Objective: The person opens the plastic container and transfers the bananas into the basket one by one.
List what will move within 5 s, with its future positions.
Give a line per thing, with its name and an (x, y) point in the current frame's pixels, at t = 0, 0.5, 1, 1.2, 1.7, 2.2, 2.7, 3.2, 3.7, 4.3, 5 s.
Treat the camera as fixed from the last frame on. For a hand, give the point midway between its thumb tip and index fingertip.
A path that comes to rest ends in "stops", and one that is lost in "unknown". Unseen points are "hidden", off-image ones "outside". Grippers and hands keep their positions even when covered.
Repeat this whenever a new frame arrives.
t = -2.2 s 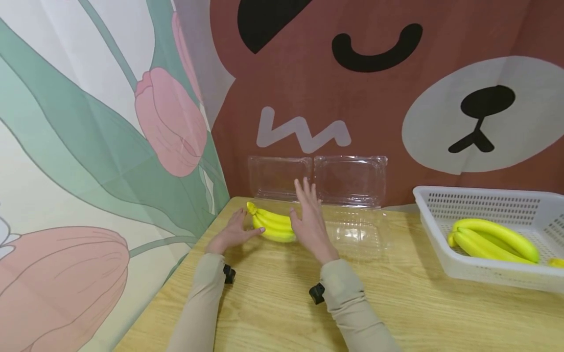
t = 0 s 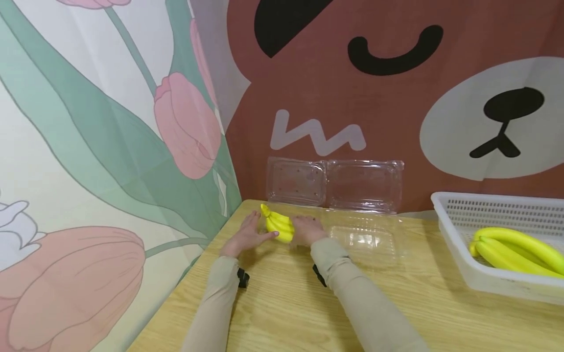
yellow banana bunch: (280, 225) (281, 218) (282, 220) (281, 221) (282, 214) (286, 212) (296, 205) (314, 201) (333, 200) (358, 201) (409, 197)
right hand: (292, 234) (292, 225) (293, 224) (292, 225) (297, 221) (300, 217) (311, 211) (327, 207) (348, 207) (374, 209) (425, 206)

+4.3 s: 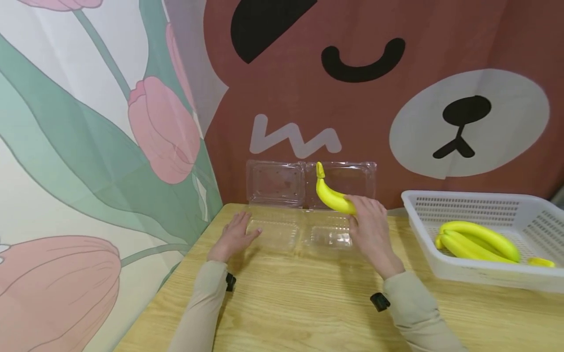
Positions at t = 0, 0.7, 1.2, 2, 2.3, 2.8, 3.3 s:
yellow banana bunch: (336, 200) (381, 195) (418, 197) (465, 211) (471, 220) (471, 227) (465, 231)
right hand: (350, 208) (396, 203) (432, 204) (481, 217) (491, 225) (489, 222) (484, 221)

